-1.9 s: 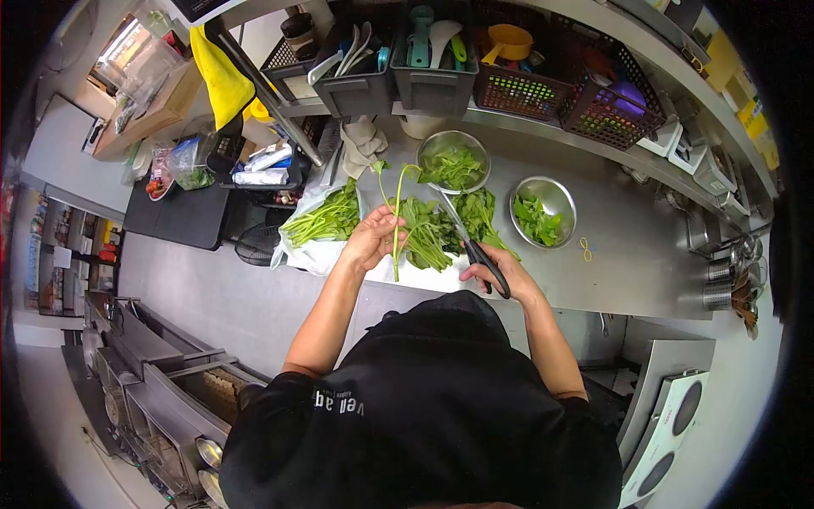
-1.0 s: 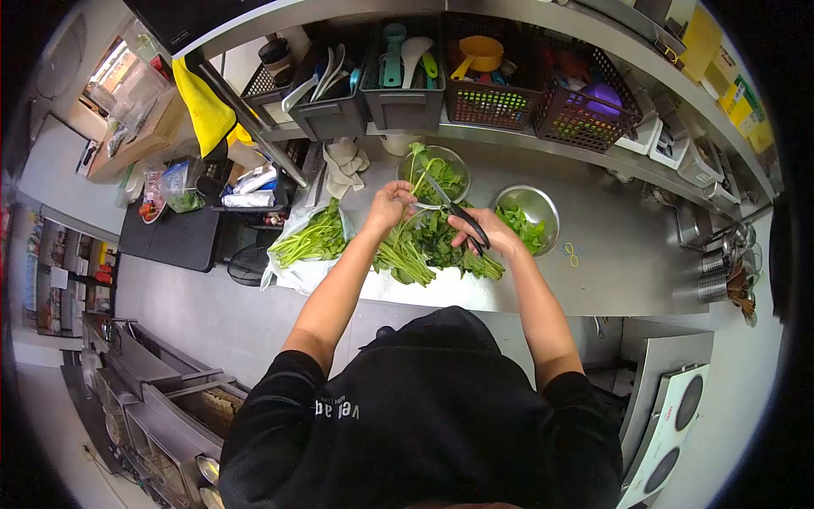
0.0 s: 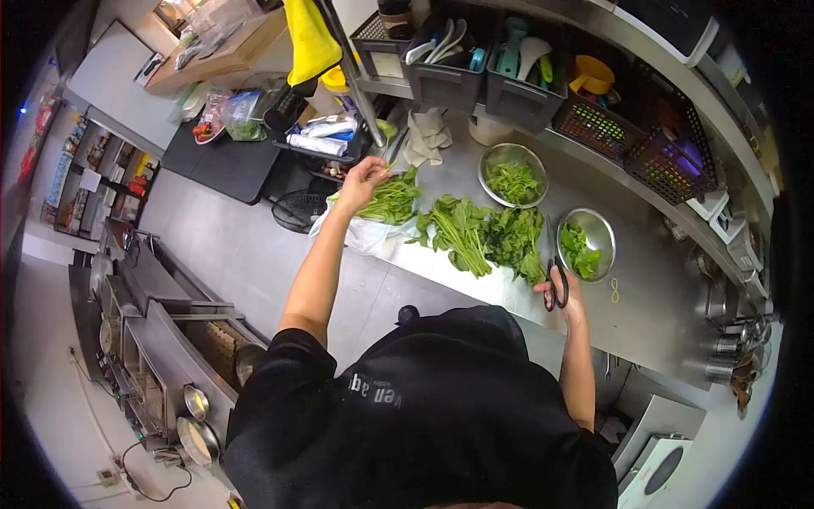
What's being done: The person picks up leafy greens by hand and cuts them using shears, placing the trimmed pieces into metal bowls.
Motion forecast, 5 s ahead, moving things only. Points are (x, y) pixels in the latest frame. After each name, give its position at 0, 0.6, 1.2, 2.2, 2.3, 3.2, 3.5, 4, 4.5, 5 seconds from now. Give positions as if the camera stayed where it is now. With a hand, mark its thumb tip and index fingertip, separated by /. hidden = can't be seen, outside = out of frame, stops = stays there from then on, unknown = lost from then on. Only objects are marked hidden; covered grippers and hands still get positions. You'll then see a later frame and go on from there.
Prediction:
black-handled kitchen shears: (555, 260) (538, 259) (542, 270) (483, 235) (483, 232) (505, 230) (521, 267) (572, 283) (586, 291) (596, 295)
leafy green stalk: (380, 163) (377, 195) hidden hidden hidden hidden hidden hidden hidden hidden
branched leafy green stalk: hidden hidden hidden (456, 214) (458, 215) (398, 190) (447, 186) (540, 197) (566, 211) (585, 216)
left hand: (384, 169)/(386, 163) (385, 194)/(385, 187) (448, 228)/(441, 226) (462, 218)/(456, 216) (463, 221)/(457, 218) (402, 193)/(400, 191) (447, 194)/(446, 190) (539, 205)/(539, 202) (564, 217)/(562, 215) (584, 222)/(582, 218)
right hand: (552, 262)/(548, 272) (538, 260)/(533, 271) (539, 275)/(535, 272) (469, 246)/(479, 231) (469, 246)/(479, 228) (493, 239)/(510, 226) (518, 284)/(516, 269) (566, 297)/(564, 289) (583, 301)/(578, 296) (592, 307)/(587, 304)

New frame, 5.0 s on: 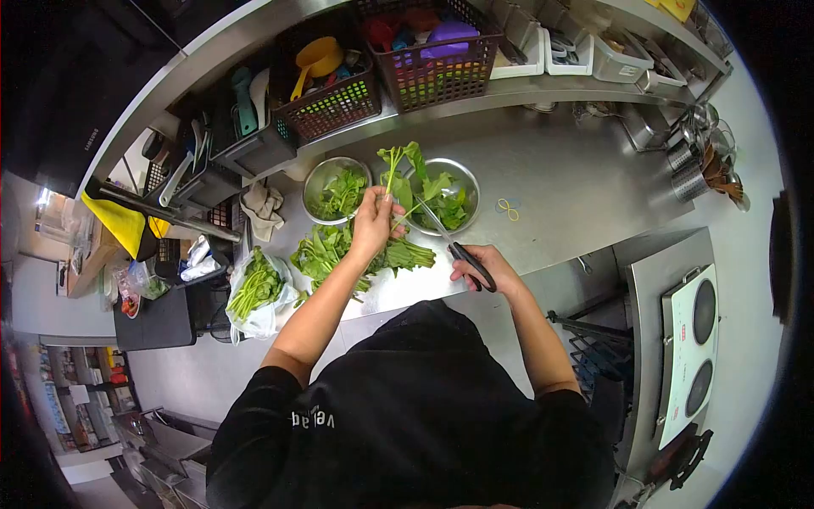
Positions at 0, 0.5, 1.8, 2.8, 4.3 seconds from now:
black-handled kitchen shears: (453, 246) (456, 232) (442, 225) (455, 222) (358, 247)
branched leafy green stalk: (388, 187) (408, 186) (414, 189) (410, 194) (305, 226)
left hand: (388, 193)/(388, 190) (409, 192)/(411, 190) (413, 198)/(416, 197) (409, 203)/(410, 203) (302, 233)/(307, 233)
right hand: (453, 261)/(452, 259) (461, 238)/(449, 242) (447, 220)/(440, 244) (454, 225)/(448, 234) (353, 261)/(364, 261)

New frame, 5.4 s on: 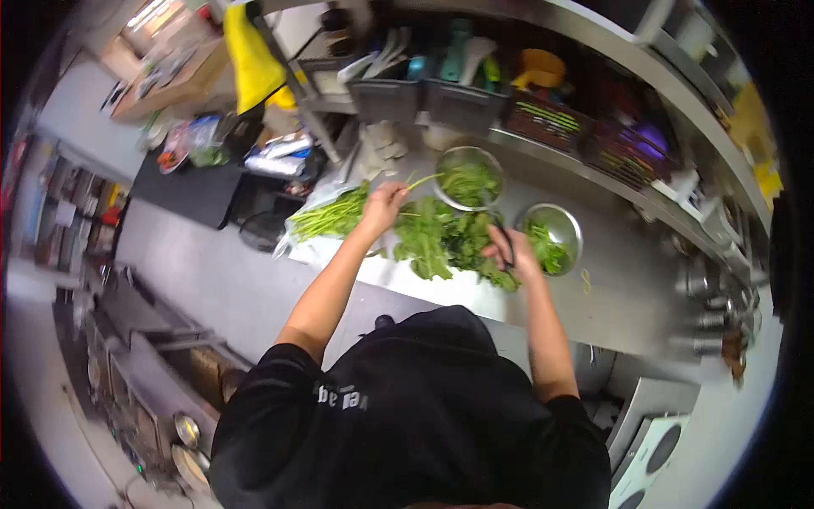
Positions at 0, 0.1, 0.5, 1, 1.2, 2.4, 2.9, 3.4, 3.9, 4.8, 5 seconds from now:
black-handled kitchen shears: (497, 225) (505, 238) (491, 237) (501, 258) (497, 264) (539, 284) (551, 280) (507, 255) (500, 268) (491, 265) (489, 266)
branched leafy green stalk: (407, 188) (379, 203) (329, 212) hidden hidden hidden hidden hidden hidden hidden hidden
thin stem with leaf: hidden hidden hidden hidden (430, 246) (526, 232) (505, 227) (331, 212) hidden hidden hidden
long curved leafy stalk: hidden hidden hidden hidden hidden hidden hidden hidden (421, 234) (369, 212) (374, 210)
left hand: (404, 190)/(405, 186) (378, 203)/(379, 199) (329, 216)/(334, 203) (406, 236)/(410, 227) (439, 248)/(434, 246) (526, 234)/(524, 233) (512, 232)/(509, 229) (335, 222)/(342, 209) (431, 245)/(414, 226) (378, 211)/(384, 206) (381, 209)/(389, 204)
right hand: (497, 223)/(489, 231) (502, 237)/(501, 250) (489, 239)/(484, 250) (497, 260)/(494, 273) (494, 267)/(491, 277) (530, 296)/(531, 290) (543, 287)/(542, 286) (499, 261)/(500, 264) (492, 277)/(495, 275) (484, 276)/(487, 275) (482, 280)/(484, 276)

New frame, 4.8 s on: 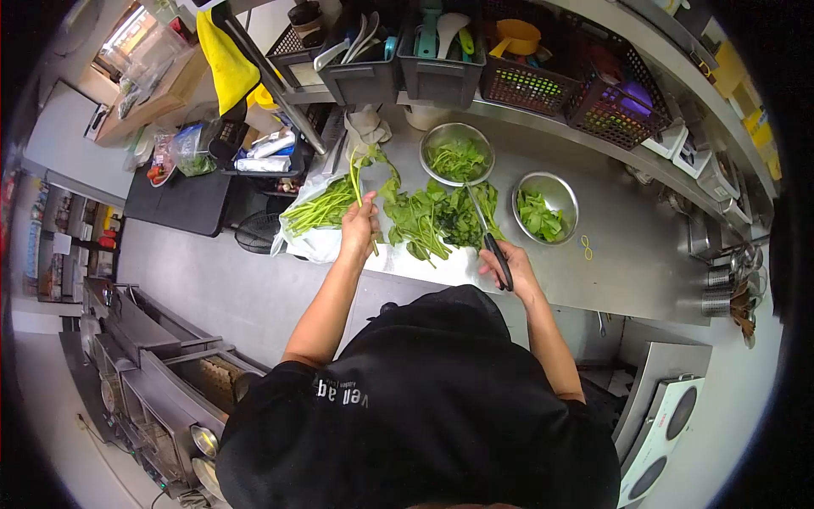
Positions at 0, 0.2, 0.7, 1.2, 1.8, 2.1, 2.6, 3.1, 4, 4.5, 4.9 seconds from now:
black-handled kitchen shears: (487, 237) (485, 238) (496, 244) (487, 243) (465, 240) (457, 241) (462, 246) (474, 248) (478, 256) (523, 255) (545, 259)
long curved leafy stalk: (359, 197) (363, 195) (386, 190) (386, 187) (314, 198) (309, 205) (315, 202) hidden hidden hidden hidden
thin stem with broad leaf: hidden hidden hidden hidden hidden hidden hidden (423, 228) (431, 204) (490, 207) (521, 212)
left hand: (367, 195)/(373, 189) (369, 192)/(378, 187) (395, 192)/(404, 186) (385, 197)/(396, 194) (312, 202)/(318, 193) (306, 206)/(310, 200) (305, 192)/(305, 189) (428, 233)/(425, 229) (422, 213)/(420, 209) (481, 210)/(480, 205) (511, 212)/(513, 207)
right hand: (481, 249)/(484, 248) (480, 253)/(481, 250) (492, 258)/(490, 250) (484, 258)/(484, 252) (461, 254)/(462, 245) (451, 254)/(455, 243) (455, 260)/(460, 251) (468, 261)/(472, 254) (475, 284)/(480, 256) (516, 274)/(523, 256) (539, 275)/(542, 260)

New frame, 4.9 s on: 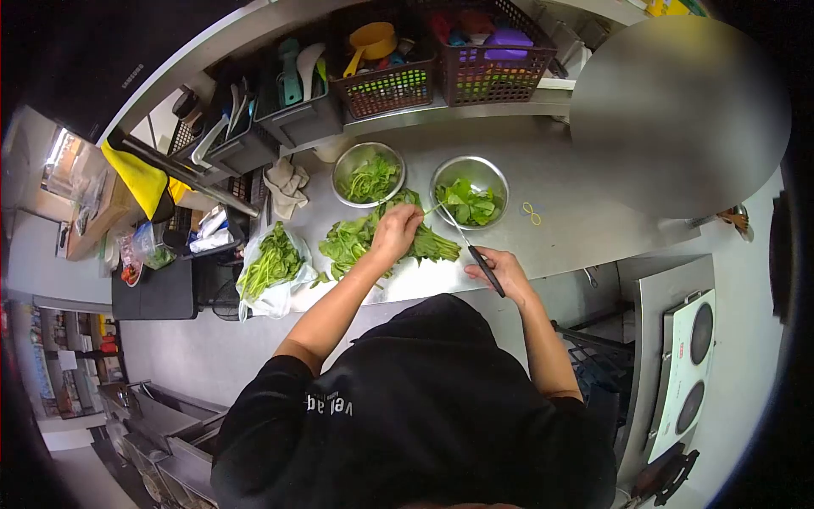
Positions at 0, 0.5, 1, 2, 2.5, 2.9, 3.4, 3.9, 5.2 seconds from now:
black-handled kitchen shears: (471, 248) (486, 245) (466, 236) (418, 261) (406, 257) (422, 259) (404, 255) (370, 264) (371, 260)
thin stem with broad leaf: (429, 211) (442, 207) (323, 239) hidden hidden hidden hidden hidden hidden
leafy green stalk: hidden hidden hidden hidden (358, 251) (333, 254) (308, 247) (312, 251) (272, 246)
left hand: (419, 215)/(419, 210) (439, 210)/(439, 205) (331, 241)/(330, 240) (356, 265)/(352, 272) (366, 249)/(358, 250) (327, 240)/(333, 236) (307, 242)/(310, 240) (305, 250)/(312, 247) (276, 254)/(274, 243)
right hand: (466, 267)/(470, 250) (484, 261)/(485, 249) (455, 251)/(457, 238) (412, 276)/(418, 263) (401, 273)/(407, 268) (415, 272)/(421, 266) (398, 269)/(407, 267) (366, 281)/(386, 266) (367, 279)/(381, 261)

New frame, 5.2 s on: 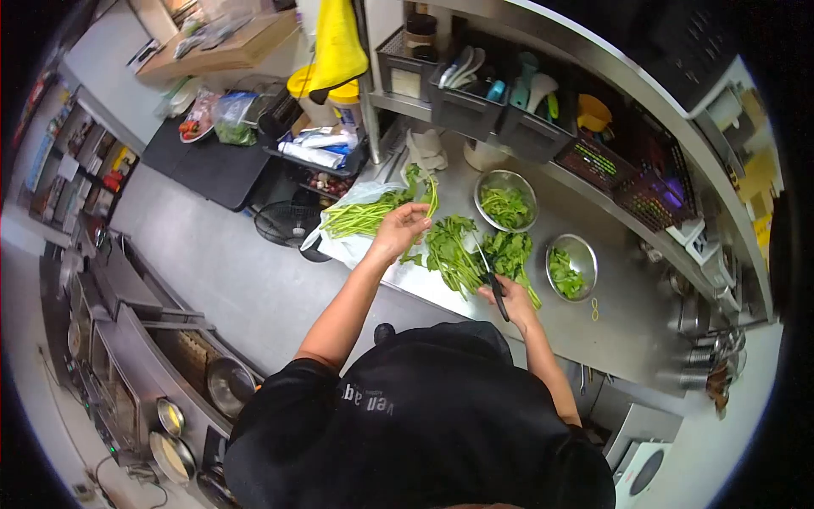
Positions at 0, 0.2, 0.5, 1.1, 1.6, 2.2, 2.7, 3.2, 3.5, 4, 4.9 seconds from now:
black-handled kitchen shears: (490, 275) (501, 285) (520, 289) (533, 294) (526, 288) (528, 258) (531, 270) (532, 277) (537, 285) (548, 287) (514, 279)
leafy green stalk: (429, 209) (445, 214) (467, 222) (481, 234) (473, 233) (482, 238) (443, 216) (372, 205) hidden hidden hidden
thin stem with small leaf: hidden hidden hidden hidden hidden hidden hidden hidden hidden (436, 268) (432, 218)
left hand: (430, 219)/(429, 207) (444, 224)/(443, 213) (466, 229)/(468, 223) (482, 226)/(487, 228) (476, 225)/(480, 228) (481, 235)/(488, 232) (439, 220)/(442, 214) (367, 206)/(370, 201) (386, 208)/(389, 202) (447, 271)/(440, 275) (423, 234)/(423, 228)
right hand: (482, 289)/(492, 280) (493, 296)/(503, 287) (513, 305)/(519, 290) (527, 309)/(528, 294) (520, 304)/(520, 291) (504, 268)/(516, 250) (511, 277)/(517, 263) (515, 285)/(519, 277) (522, 291)/(524, 284) (534, 291)/(534, 285) (507, 287)/(507, 274)

